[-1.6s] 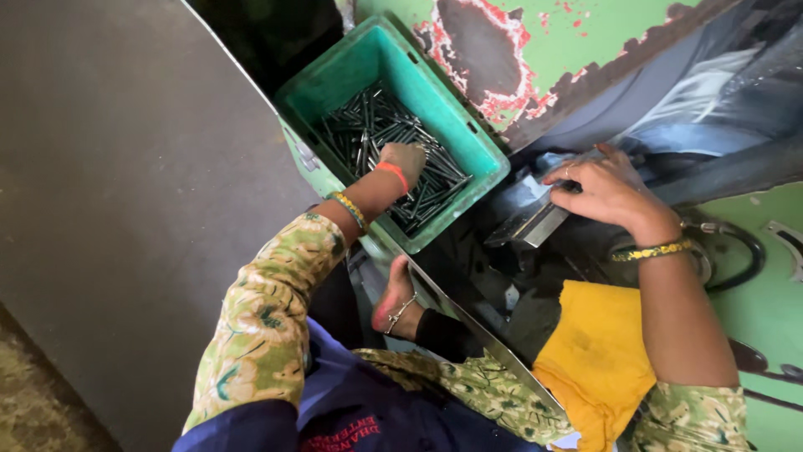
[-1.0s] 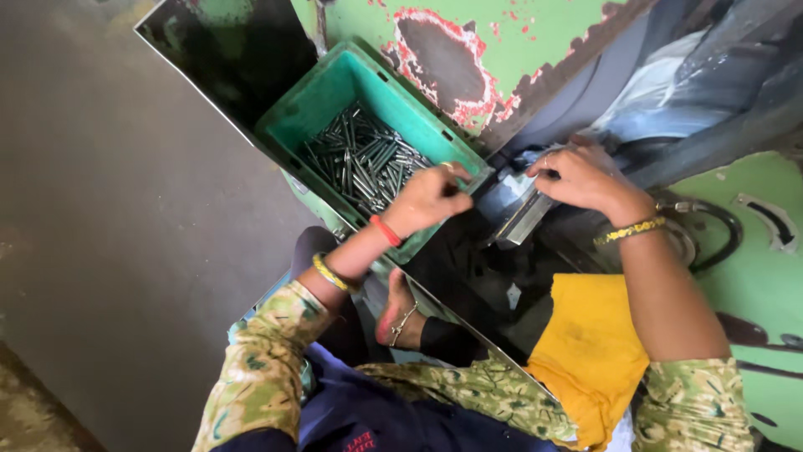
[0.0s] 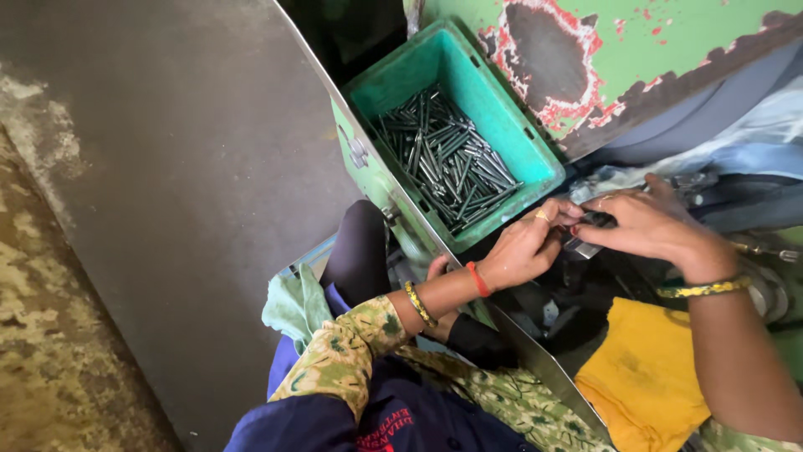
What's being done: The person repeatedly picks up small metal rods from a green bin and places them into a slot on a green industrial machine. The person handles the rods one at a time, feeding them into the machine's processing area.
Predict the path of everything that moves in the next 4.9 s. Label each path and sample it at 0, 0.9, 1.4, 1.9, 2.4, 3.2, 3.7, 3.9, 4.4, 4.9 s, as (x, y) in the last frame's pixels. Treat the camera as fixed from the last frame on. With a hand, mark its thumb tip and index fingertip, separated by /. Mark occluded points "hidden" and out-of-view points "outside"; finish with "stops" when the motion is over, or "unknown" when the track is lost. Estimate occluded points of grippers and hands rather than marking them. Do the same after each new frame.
small metal rod: hidden hidden (558, 205) (594, 228) (589, 229) hidden hidden hidden hidden hidden
small metal rod: hidden hidden hidden hidden hidden hidden hidden (501, 191) (586, 231) hidden
left hand: (556, 239)/(572, 211) (464, 169)/(471, 158) (553, 188)/(565, 173) (568, 261)/(585, 245) (557, 236)/(562, 210) (460, 203)/(463, 195) (459, 208)/(459, 201) (487, 215)/(479, 204) (562, 251)/(566, 236) (565, 243)/(568, 230)
right hand: (584, 236)/(594, 216) (604, 218)/(600, 202) (609, 203)/(602, 194) (617, 194)/(606, 191) (607, 202)/(599, 187) (601, 222)/(595, 207) (608, 215)/(600, 205) (608, 216)/(599, 206) (613, 200)/(601, 197) (584, 246)/(585, 210)

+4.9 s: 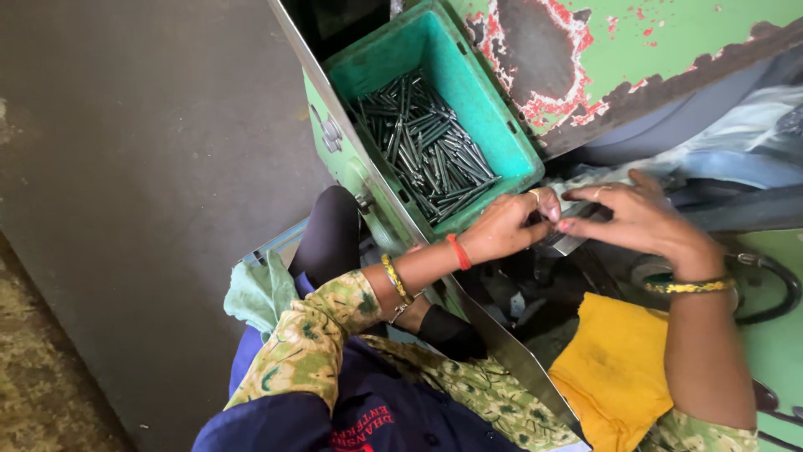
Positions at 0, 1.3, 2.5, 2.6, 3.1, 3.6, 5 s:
left hand: (551, 227)/(554, 214) (494, 213)/(500, 199) (502, 199)/(517, 185) (467, 177)/(480, 166) (459, 175)/(454, 175) (469, 174)/(464, 161) (524, 220)/(549, 187)
right hand: (568, 230)/(570, 195) (585, 203)/(576, 192) (560, 226)/(560, 207) (566, 221)/(565, 203) (577, 210)/(577, 197) (581, 200)/(581, 192) (558, 227)/(558, 205)

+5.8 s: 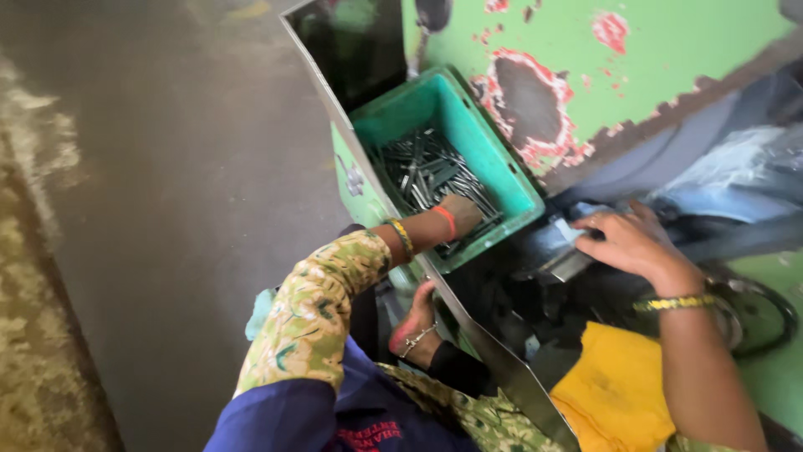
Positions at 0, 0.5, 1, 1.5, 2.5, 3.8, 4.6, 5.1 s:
small metal rod: hidden (540, 237) (574, 242) hidden hidden hidden hidden hidden
left hand: (470, 222)/(467, 224) (524, 251)/(535, 234) (546, 268)/(562, 246) (554, 256)/(560, 229) (494, 206)/(500, 197) (554, 255)/(561, 240) (499, 204)/(512, 188) (454, 204)/(454, 203)
right hand: (579, 243)/(577, 229) (590, 226)/(587, 214) (597, 219)/(591, 213) (570, 250)/(576, 231) (582, 241)/(587, 228) (589, 223)/(584, 221) (569, 248)/(568, 235) (578, 236)/(580, 227)

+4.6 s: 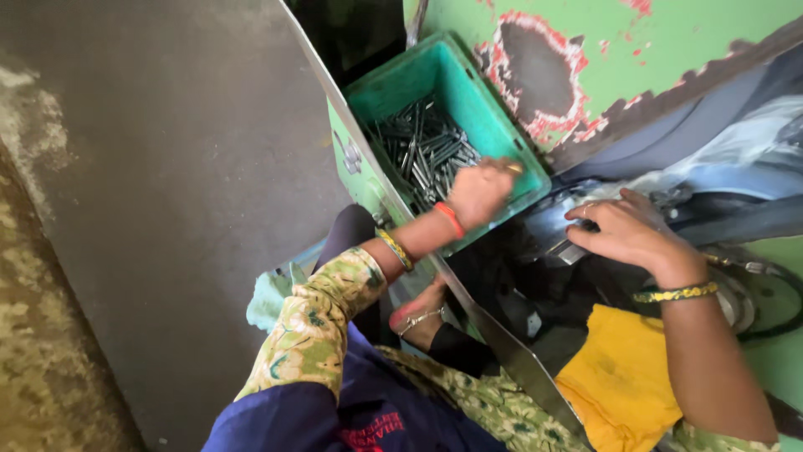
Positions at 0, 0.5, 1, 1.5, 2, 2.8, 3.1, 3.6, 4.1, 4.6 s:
small metal rod: hidden hidden hidden (536, 224) (578, 236) hidden hidden hidden hidden hidden
left hand: (499, 188)/(513, 171) (452, 185)/(451, 184) (447, 185)/(443, 185) (518, 237)/(522, 224) (551, 257)/(568, 238) (477, 182)/(487, 174) (479, 189)/(478, 189) (462, 195)/(464, 194) (539, 250)/(546, 235) (551, 245)/(555, 228)
right hand: (573, 236)/(572, 221) (583, 223)/(584, 212) (591, 218)/(589, 211) (593, 214)/(587, 208) (603, 203)/(592, 200) (579, 231)/(577, 218) (584, 231)/(580, 218) (591, 222)/(583, 213) (598, 210)/(588, 205) (576, 236)/(576, 211)

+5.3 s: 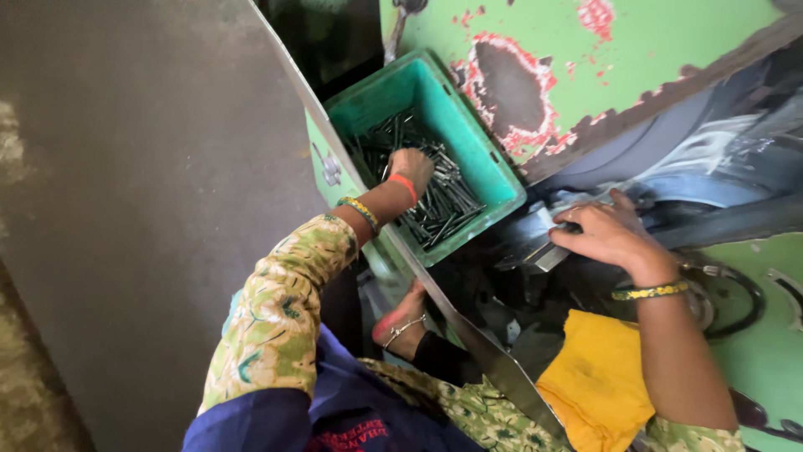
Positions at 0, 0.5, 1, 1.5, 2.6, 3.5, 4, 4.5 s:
small metal rod: hidden hidden (546, 239) (529, 251) hidden hidden hidden hidden
small metal rod: hidden hidden hidden hidden hidden (474, 213) (522, 213) (554, 243)
left hand: (420, 174)/(418, 175) (433, 193)/(431, 189) (536, 251)/(532, 239) (518, 265)/(525, 249) (432, 164)/(429, 156) (463, 219)/(469, 211) (521, 221)/(527, 209) (532, 262)/(547, 247)
right hand: (553, 238)/(557, 221) (560, 231)/(561, 224) (561, 225)/(558, 218) (563, 221)/(556, 223) (557, 244)/(558, 234) (562, 236)/(561, 228) (568, 229)/(562, 222) (574, 219)/(566, 216)

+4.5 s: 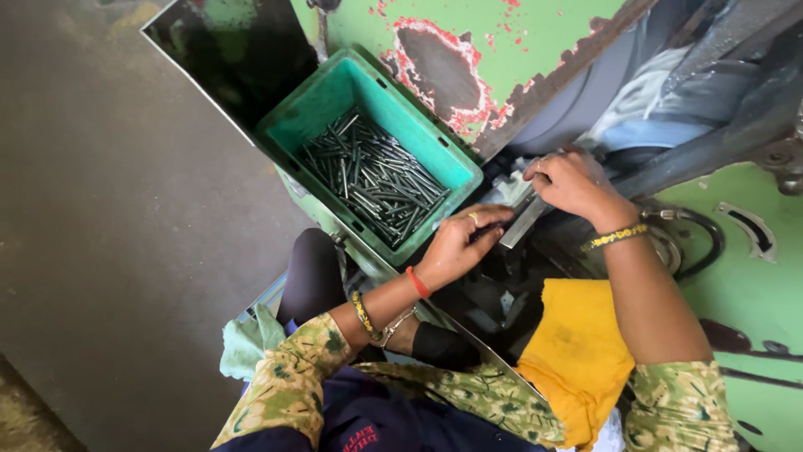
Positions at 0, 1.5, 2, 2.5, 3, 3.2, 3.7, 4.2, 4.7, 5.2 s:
small metal rod: hidden (426, 187) (509, 213) (510, 214) hidden hidden hidden hidden hidden hidden
left hand: (498, 232)/(510, 214) (414, 202)/(410, 192) (493, 234)/(493, 217) (496, 233)/(492, 214) (413, 204)/(420, 188) (383, 194)/(387, 190) (385, 181)/(398, 162) (487, 221)/(484, 212) (494, 232)/(496, 219) (402, 195)/(405, 185)
right hand: (537, 179)/(529, 177) (527, 195)/(525, 185) (531, 189)/(523, 182) (530, 190)/(525, 177) (524, 208)/(522, 195) (527, 207)/(527, 194) (533, 193)/(529, 187) (536, 188)/(530, 184) (532, 197)/(526, 181) (524, 213)/(519, 196)

